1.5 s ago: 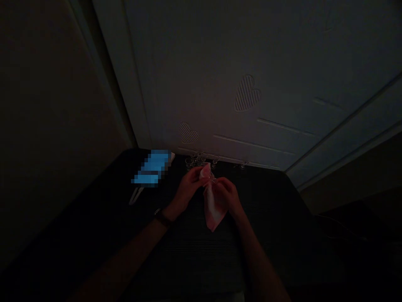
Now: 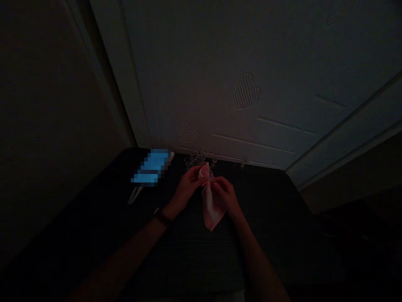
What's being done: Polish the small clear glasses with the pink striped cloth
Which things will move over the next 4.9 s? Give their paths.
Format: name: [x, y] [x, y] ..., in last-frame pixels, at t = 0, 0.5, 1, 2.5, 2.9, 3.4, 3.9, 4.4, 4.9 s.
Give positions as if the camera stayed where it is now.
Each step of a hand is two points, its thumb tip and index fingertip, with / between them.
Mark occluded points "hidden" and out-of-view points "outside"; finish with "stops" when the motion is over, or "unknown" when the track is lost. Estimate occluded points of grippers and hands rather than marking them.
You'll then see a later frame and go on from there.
left hand: [207, 178]/[205, 168] [201, 172]/[205, 167] [202, 173]/[206, 167] [205, 178]/[205, 178] [205, 177]/[205, 177] [203, 176]/[202, 175] [204, 177]/[205, 173] [205, 177]/[205, 176] [206, 178]/[206, 178]
right hand: [215, 184]/[213, 184] [217, 184]/[215, 181] [218, 183]/[218, 178] [220, 183]/[221, 176] [220, 183]/[218, 181] [215, 187]/[221, 171] [218, 185]/[219, 178] stops

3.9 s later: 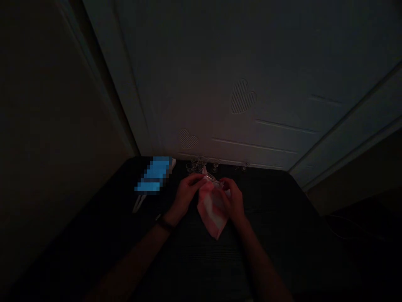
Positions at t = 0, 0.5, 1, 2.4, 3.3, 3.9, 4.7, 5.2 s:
right hand: [220, 190]/[220, 182] [219, 190]/[219, 184] [220, 189]/[219, 185] [216, 189]/[218, 181] [214, 190]/[212, 188] [221, 186]/[217, 185] [220, 187]/[217, 187] [221, 185]/[219, 190]

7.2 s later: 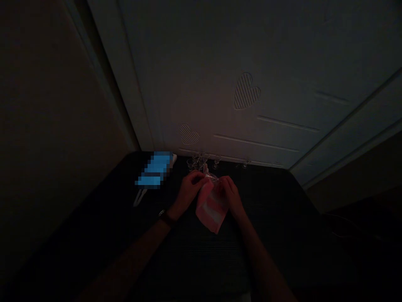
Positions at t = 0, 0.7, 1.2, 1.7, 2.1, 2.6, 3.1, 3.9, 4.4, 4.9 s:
small clear glass: [213, 180] [215, 181] [213, 179] [213, 180] [215, 179] [232, 171] [214, 183] [211, 182] [212, 187] [212, 187]
left hand: [207, 180]/[207, 180] [207, 179]/[207, 179] [207, 178]/[206, 178] [207, 179]/[207, 178] [206, 179]/[207, 177] [209, 187]/[212, 187] [216, 188]/[216, 179] [212, 183]/[212, 178] [212, 191]/[214, 185] [211, 190]/[214, 185]
right hand: [224, 180]/[219, 185] [222, 181]/[220, 193] [215, 187]/[219, 178] [220, 183]/[219, 195] [226, 181]/[221, 191] [229, 178]/[225, 180] [215, 187]/[211, 185] [223, 187]/[222, 183] [224, 185]/[225, 185] [218, 186]/[215, 185]

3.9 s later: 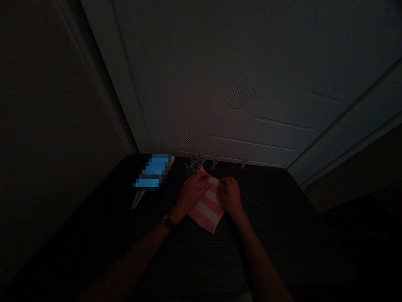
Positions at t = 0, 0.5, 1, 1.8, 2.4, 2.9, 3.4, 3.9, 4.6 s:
left hand: [210, 184]/[210, 178] [210, 191]/[212, 185] [210, 190]/[212, 186] [209, 190]/[210, 188] [208, 190]/[213, 189] [207, 192]/[211, 190] stops
right hand: [221, 187]/[220, 183] [222, 186]/[223, 185] [217, 186]/[214, 186] [218, 185]/[213, 186] [217, 187]/[214, 184] [217, 185]/[214, 185] [223, 184]/[217, 182] [216, 188]/[214, 185] [218, 186]/[213, 186]

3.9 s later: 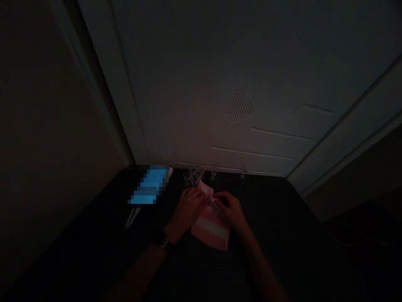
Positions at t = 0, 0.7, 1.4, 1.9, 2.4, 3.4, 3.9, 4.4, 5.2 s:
pink striped cloth: [210, 219] [210, 221] [213, 219] [219, 216] [214, 221] [218, 220] [214, 216] [211, 206] [218, 206]
small clear glass: [211, 202] [211, 203] [214, 200] [220, 203] [218, 206] [219, 203] [215, 201] [211, 197] [211, 196]
left hand: [207, 203]/[210, 201] [206, 203]/[209, 202] [207, 201]/[210, 199] [217, 207]/[216, 204] [211, 201]/[212, 213] [218, 208]/[216, 208] [212, 197]/[212, 201] [209, 195]/[210, 195] [209, 195]/[210, 200]
right hand: [217, 201]/[214, 197] [219, 198]/[213, 199] [221, 198]/[214, 197] [229, 195]/[223, 199] [227, 199]/[222, 206] [230, 193]/[225, 202] [226, 193]/[222, 191] [218, 199]/[222, 190] [237, 191]/[232, 192]

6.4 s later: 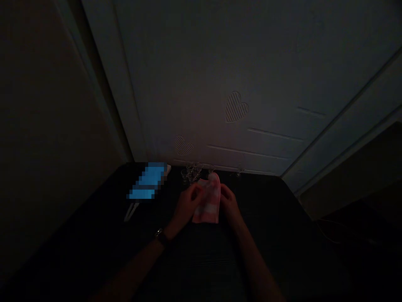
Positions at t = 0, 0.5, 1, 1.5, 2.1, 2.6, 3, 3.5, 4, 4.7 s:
right hand: [218, 193]/[215, 187] [218, 192]/[220, 195] stops

